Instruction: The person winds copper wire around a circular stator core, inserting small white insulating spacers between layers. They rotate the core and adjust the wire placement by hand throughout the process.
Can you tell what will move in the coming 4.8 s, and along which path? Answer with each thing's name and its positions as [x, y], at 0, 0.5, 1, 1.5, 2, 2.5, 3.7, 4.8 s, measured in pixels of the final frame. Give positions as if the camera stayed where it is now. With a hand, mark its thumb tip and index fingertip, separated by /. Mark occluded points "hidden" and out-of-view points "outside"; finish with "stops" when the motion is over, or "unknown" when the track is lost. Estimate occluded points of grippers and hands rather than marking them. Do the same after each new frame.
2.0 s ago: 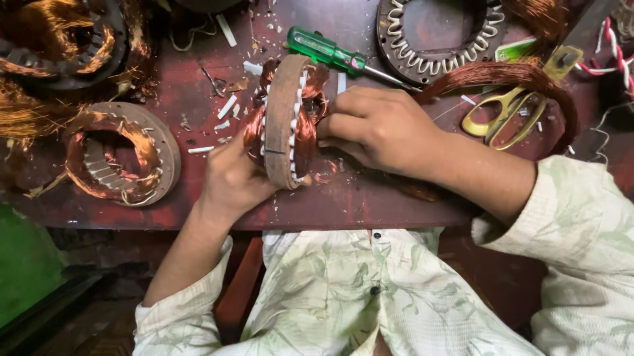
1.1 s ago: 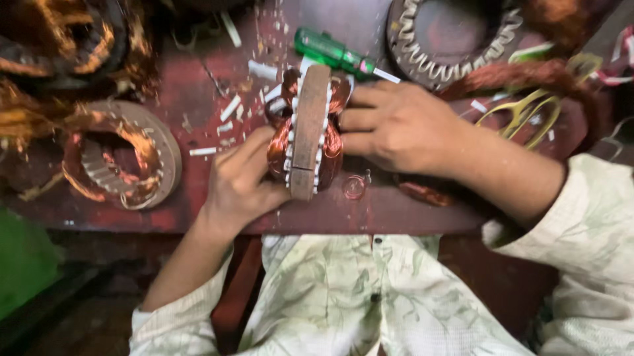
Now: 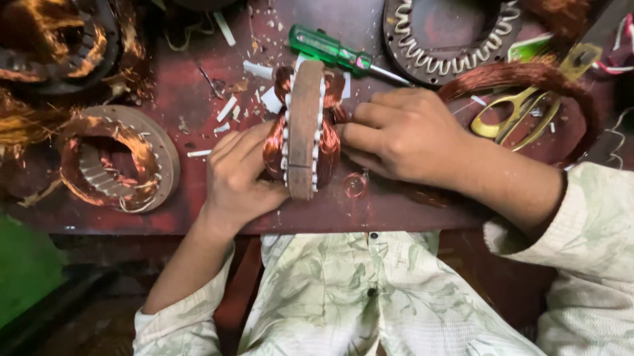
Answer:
small copper wire loop: [355, 184] [348, 171] [350, 185] stops
left hand: [294, 170]/[286, 129] [301, 170]/[286, 135] [290, 173]/[287, 136] [302, 172]/[289, 135] [301, 177]/[289, 149] [287, 173]/[279, 143] [284, 173]/[279, 146] [303, 177]/[271, 123]
right hand: [352, 150]/[359, 133] [333, 146]/[342, 130] [337, 154]/[339, 134] [334, 157]/[337, 134] [337, 156]/[339, 136] [335, 154]/[343, 139] [336, 157]/[337, 136] [344, 160]/[333, 145]

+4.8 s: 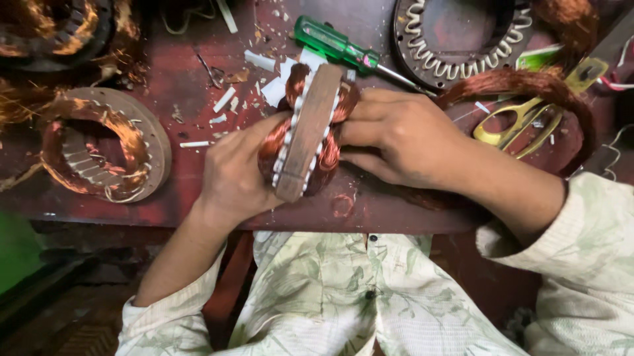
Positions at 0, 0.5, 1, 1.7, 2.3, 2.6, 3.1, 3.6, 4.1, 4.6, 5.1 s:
copper-wound stator core with white insulation: [309, 132] [308, 166] [315, 147] [308, 146] [304, 146] [305, 146] [310, 142] [304, 151] [301, 128] [298, 127] [294, 127]
green-handled screwdriver: [352, 55] [368, 15] [366, 30] stops
white insulating paper piece: hidden hidden [354, 77] [354, 77] [351, 81] [353, 102] [356, 132] [368, 122] [355, 138] [373, 176] [352, 174]
folded white paper strip: [351, 75] hidden hidden [375, 71] [379, 76] stops
small copper wire loop: [342, 206] [347, 240] [344, 210] [344, 210] [344, 210] [344, 210] [344, 210] [344, 210] [342, 241] [341, 241] [339, 230]
left hand: [309, 175]/[280, 117] [310, 192]/[291, 152] [315, 185]/[297, 145] [316, 193]/[289, 140] [318, 193]/[288, 137] [316, 193]/[288, 134] [314, 196]/[285, 144] [306, 194]/[288, 144] [348, 208]/[336, 170] [343, 187]/[355, 174] [352, 188]/[345, 168]
right hand: [354, 160]/[344, 144] [357, 95]/[337, 46] [360, 90]/[348, 44] [375, 82]/[368, 54] [364, 95]/[361, 70] [360, 152]/[354, 129] [372, 134]/[374, 117] [366, 126]/[363, 90] [372, 140]/[359, 103] [383, 169]/[394, 153] [360, 183]/[373, 160]

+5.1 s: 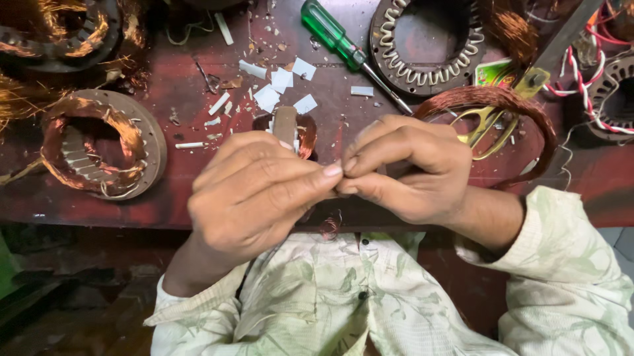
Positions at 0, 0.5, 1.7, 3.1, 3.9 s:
copper-wound stator core with white insulation: [288, 133] [285, 135] [286, 186] [289, 188] [287, 193]
white insulating paper piece: [340, 176] [335, 198] hidden hidden hidden
small copper wire loop: [329, 228] [327, 234] hidden hidden [321, 266]
left hand: [341, 188]/[335, 170] [331, 201]/[326, 188] [309, 265]/[293, 198] [301, 265]/[303, 190] [293, 256]/[301, 182]
right hand: [347, 185]/[358, 164] [340, 207]/[347, 189] [333, 187]/[312, 177] [359, 235]/[352, 208] [382, 220]/[352, 194]

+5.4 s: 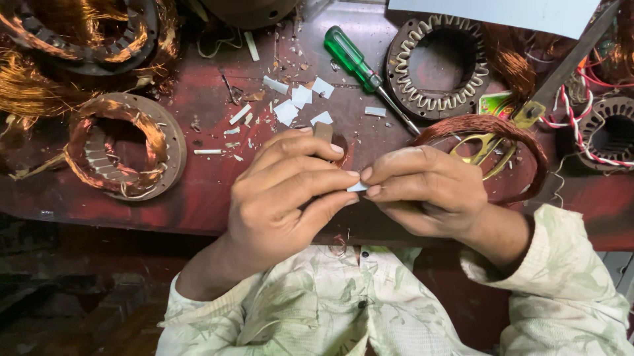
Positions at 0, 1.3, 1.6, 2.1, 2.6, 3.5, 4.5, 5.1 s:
copper-wound stator core with white insulation: [325, 148] [315, 180] stops
small copper wire loop: [339, 245] [354, 251] [354, 251] [354, 251] [354, 251] [354, 251] [346, 255] [341, 254]
left hand: [355, 191]/[347, 175] [345, 195]/[335, 155] [347, 192]/[337, 153] [348, 193]/[336, 155] [346, 200]/[334, 159] [348, 199]/[336, 159] [337, 193]/[329, 163] [328, 188]/[317, 156]
right hand: [370, 194]/[376, 187] [344, 195]/[338, 177] [343, 196]/[347, 182] [338, 194]/[347, 181] [339, 196]/[354, 186] [333, 195]/[347, 185] [342, 190]/[347, 180] [369, 187]/[341, 174]

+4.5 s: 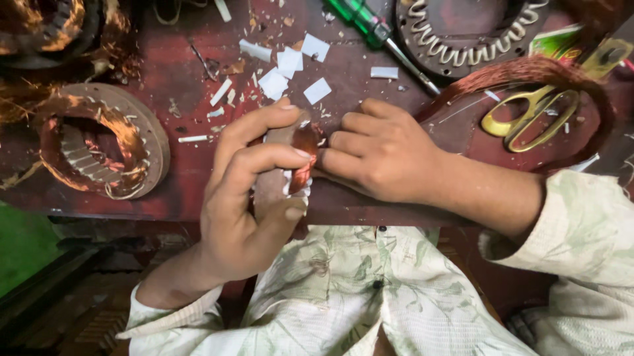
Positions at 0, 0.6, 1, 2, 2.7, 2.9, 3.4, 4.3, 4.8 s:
copper-wound stator core with white insulation: [285, 173] [288, 172] [292, 166] [371, 112] [453, 74] [419, 93] [371, 183] [373, 226] [373, 208]
left hand: [305, 197]/[296, 160] [292, 192]/[282, 151] [285, 180]/[273, 131] [367, 147]/[344, 112] [440, 189]/[440, 149] [402, 163]/[396, 138] [369, 143]/[365, 80] [343, 166]/[351, 128] [389, 197]/[391, 108]
right hand: [334, 174]/[338, 162] [365, 170]/[328, 159] [343, 194]/[325, 166] [452, 134]/[405, 92] outside/[483, 55] [583, 148]/[471, 77] [364, 236]/[362, 219] [381, 258]/[369, 266] [377, 248]/[366, 245]

